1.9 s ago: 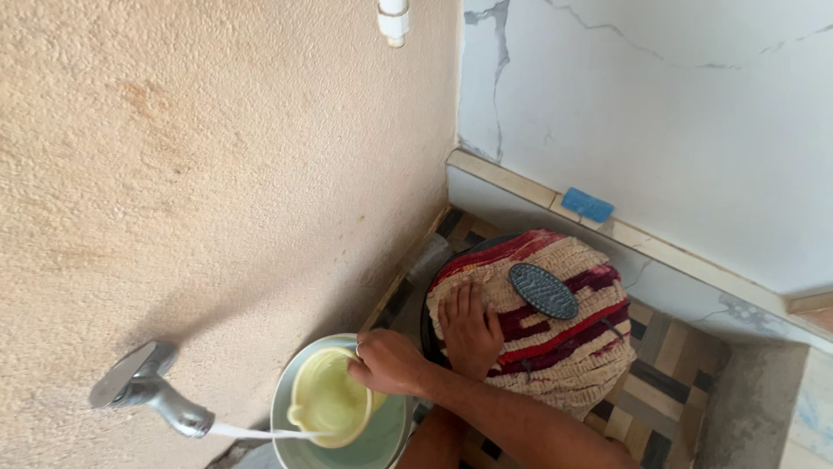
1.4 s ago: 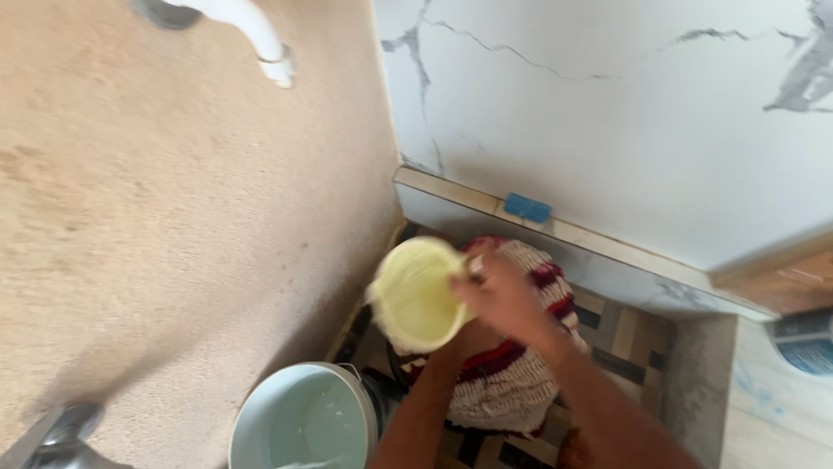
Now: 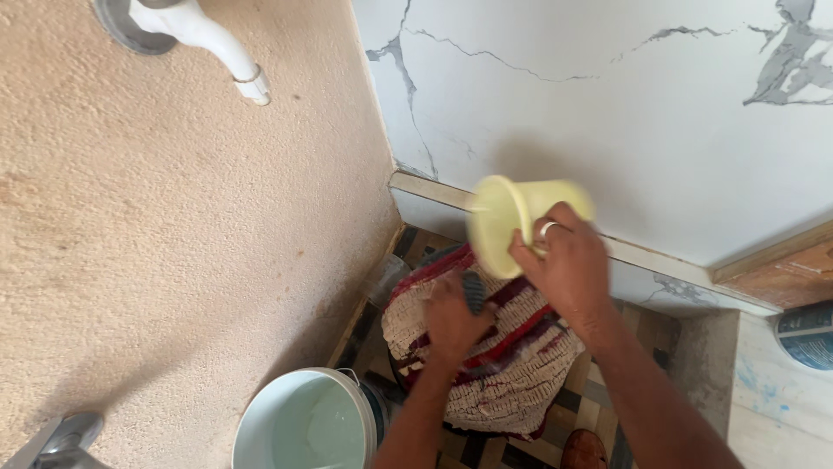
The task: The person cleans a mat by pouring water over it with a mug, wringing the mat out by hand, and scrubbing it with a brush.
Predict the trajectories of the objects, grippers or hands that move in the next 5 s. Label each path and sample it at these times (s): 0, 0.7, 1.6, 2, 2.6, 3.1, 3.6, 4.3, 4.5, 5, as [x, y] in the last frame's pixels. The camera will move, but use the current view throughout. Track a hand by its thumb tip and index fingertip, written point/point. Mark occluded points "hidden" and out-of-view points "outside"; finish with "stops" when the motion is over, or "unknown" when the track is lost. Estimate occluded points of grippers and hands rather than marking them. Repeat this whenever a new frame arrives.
yellow plastic mug: [518, 224] [311, 427] stops
oval scrub brush: [471, 292] [472, 302] [492, 268] [567, 232] [561, 232] [568, 266] [574, 298] [565, 297] [568, 310] [572, 287]
left hand: [491, 309]/[459, 276] [499, 303]/[463, 290] [485, 282]/[469, 264] [501, 324]/[485, 288] [503, 324]/[485, 291] [513, 354]/[484, 285] [501, 337]/[485, 289] [499, 335]/[488, 311] stops
right hand: [516, 237]/[540, 242] [330, 398]/[344, 383] [494, 293]/[498, 257] [569, 255]/[580, 214] [547, 257]/[566, 227] [540, 248]/[546, 249] [556, 268]/[552, 263] [562, 315]/[572, 292] [564, 321]/[574, 302] [561, 303]/[581, 285]

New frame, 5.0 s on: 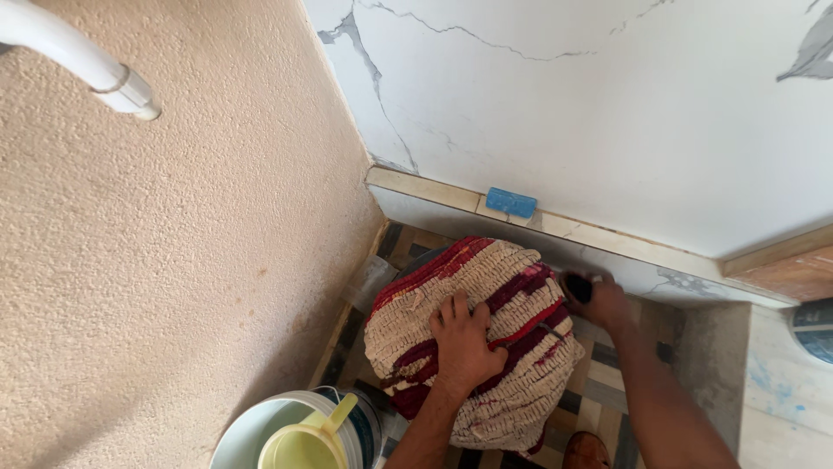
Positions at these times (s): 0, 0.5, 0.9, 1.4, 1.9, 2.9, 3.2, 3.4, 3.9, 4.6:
oval scrub brush: [578, 288] [571, 236] [564, 221] [568, 222] [567, 222] [586, 231] stops
red and beige striped mat: [474, 344] [474, 344] [474, 344] [474, 344] [474, 344] [474, 344] [478, 347] [477, 348] [472, 354] [483, 387]
left hand: [496, 350]/[484, 322] [497, 350]/[484, 319] [498, 350]/[483, 311] [500, 350]/[483, 312] [500, 351]/[483, 312] [486, 355]/[483, 309] [466, 371]/[454, 313] [450, 345]/[444, 339] [382, 290]/[391, 283] [422, 328]/[412, 295]
right hand: [567, 305]/[588, 284] [577, 262]/[581, 218] [570, 241]/[569, 209] [559, 250]/[570, 206] [553, 251]/[568, 211] [482, 301]/[486, 282] [521, 382]/[476, 301] [505, 331]/[475, 288] [508, 257]/[496, 224] [503, 339]/[526, 261]

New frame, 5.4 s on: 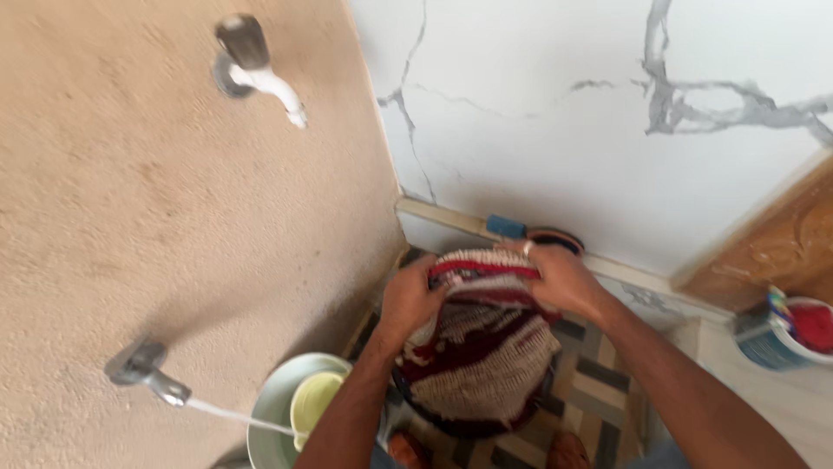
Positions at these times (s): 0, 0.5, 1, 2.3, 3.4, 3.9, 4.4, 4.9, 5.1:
left hand: [456, 282]/[443, 268] [455, 292]/[440, 281] [427, 310]/[430, 291] [429, 310]/[426, 290] [415, 305]/[416, 290] [452, 306]/[420, 278] [418, 297]/[420, 264] [412, 298]/[420, 274] [418, 296]/[418, 276]
right hand: [524, 279]/[502, 246] [503, 277]/[502, 268] [503, 281]/[501, 268] [505, 293]/[499, 275] [504, 284]/[490, 269] [486, 295]/[479, 251] [495, 288]/[483, 242] [504, 278]/[483, 254] [510, 277]/[491, 260]

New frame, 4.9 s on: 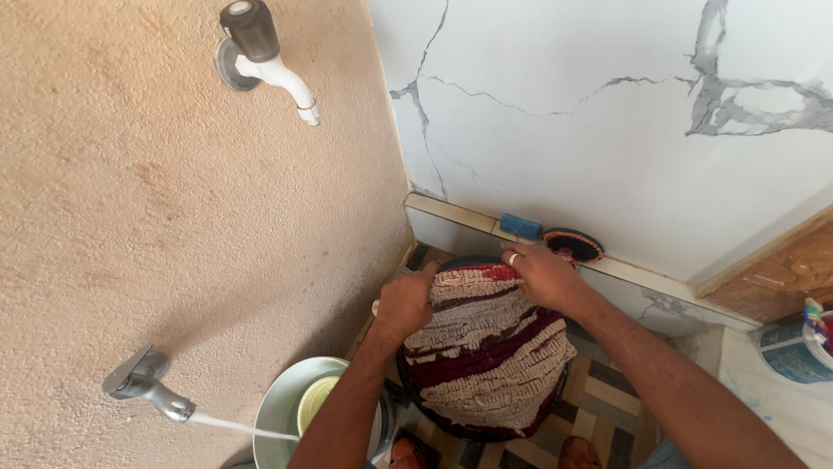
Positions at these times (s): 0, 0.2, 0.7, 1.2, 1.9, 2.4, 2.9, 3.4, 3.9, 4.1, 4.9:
red and beige striped mat: [484, 339] [482, 340] [486, 339] [487, 339] [489, 330] [491, 323] [484, 322] [484, 335] stops
left hand: [424, 300]/[432, 274] [430, 298]/[430, 277] [441, 316]/[433, 275] [432, 325]/[431, 298] [434, 313]/[437, 288] [430, 311]/[427, 285] [418, 289]/[420, 270] [433, 319]/[429, 291] [432, 303]/[430, 280] [459, 311]/[435, 271] [433, 316]/[431, 293]
right hand: [524, 280]/[501, 254] [529, 278]/[508, 259] [515, 295]/[504, 262] [521, 299]/[521, 283] [527, 298]/[520, 265] [539, 287]/[545, 260] [507, 289]/[503, 244] [514, 300]/[506, 274] [520, 288]/[492, 258] [501, 302]/[493, 252] [515, 305]/[505, 272]

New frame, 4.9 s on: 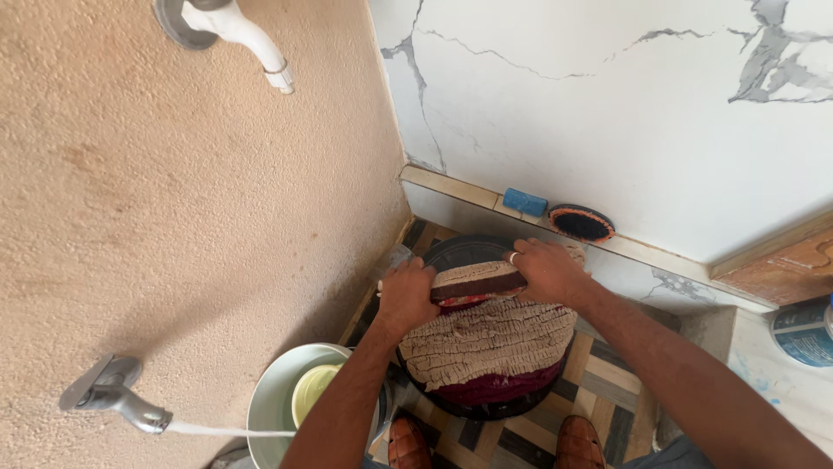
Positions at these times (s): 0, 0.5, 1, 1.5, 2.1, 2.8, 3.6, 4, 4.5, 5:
red and beige striped mat: [485, 326] [486, 326] [488, 328] [489, 333] [489, 338] [490, 342] [487, 332] [484, 319] [487, 318] [490, 327]
left hand: [432, 308]/[429, 283] [431, 303]/[427, 276] [445, 323]/[431, 278] [436, 318]/[424, 285] [454, 326]/[435, 294] [450, 357]/[449, 323] [441, 341]/[445, 329] [440, 324]/[434, 289] [439, 317]/[430, 287] [462, 335]/[433, 310]
right hand: [520, 295]/[509, 259] [518, 290]/[506, 259] [513, 302]/[497, 254] [520, 296]/[505, 267] [512, 319]/[502, 259] [547, 334]/[521, 300] [543, 332]/[517, 306] [518, 304]/[505, 269] [510, 306]/[502, 264] [506, 295]/[522, 290]

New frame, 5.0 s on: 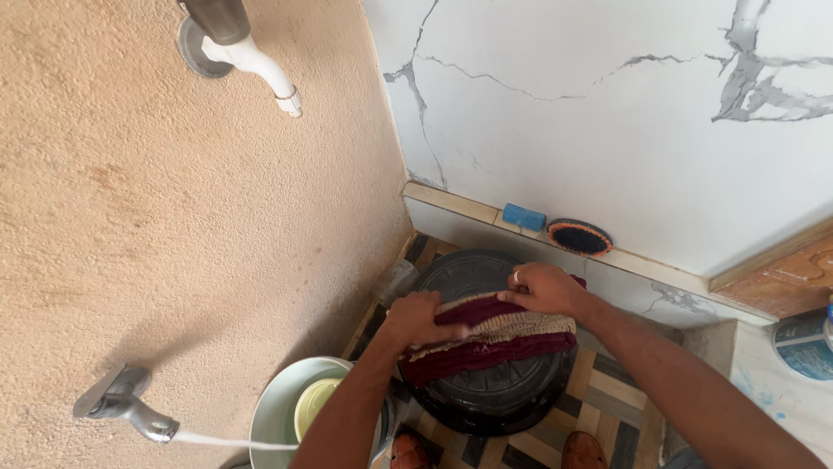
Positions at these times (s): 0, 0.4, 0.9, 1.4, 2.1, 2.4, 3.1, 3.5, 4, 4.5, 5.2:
red and beige striped mat: [487, 332] [484, 331] [483, 337] [485, 338] [493, 331] [487, 316] [487, 330] [490, 334] [488, 320] [488, 317] [470, 327]
left hand: [460, 340]/[432, 316] [455, 346]/[444, 305] [456, 380]/[446, 315] [458, 381]/[448, 332] [468, 370]/[455, 326] [463, 353]/[448, 303] [451, 377]/[456, 308] [431, 362]/[437, 315] [431, 348]/[431, 312] [423, 310]/[401, 286] [430, 279]/[463, 285]
right hand: [502, 301]/[517, 296] [510, 327]/[497, 281] [519, 356]/[503, 309] [520, 358]/[505, 313] [537, 344]/[514, 313] [526, 328]/[501, 280] [528, 362]/[501, 301] [549, 361]/[513, 302] [541, 329]/[523, 289] [532, 338]/[528, 328] [491, 333]/[475, 350]

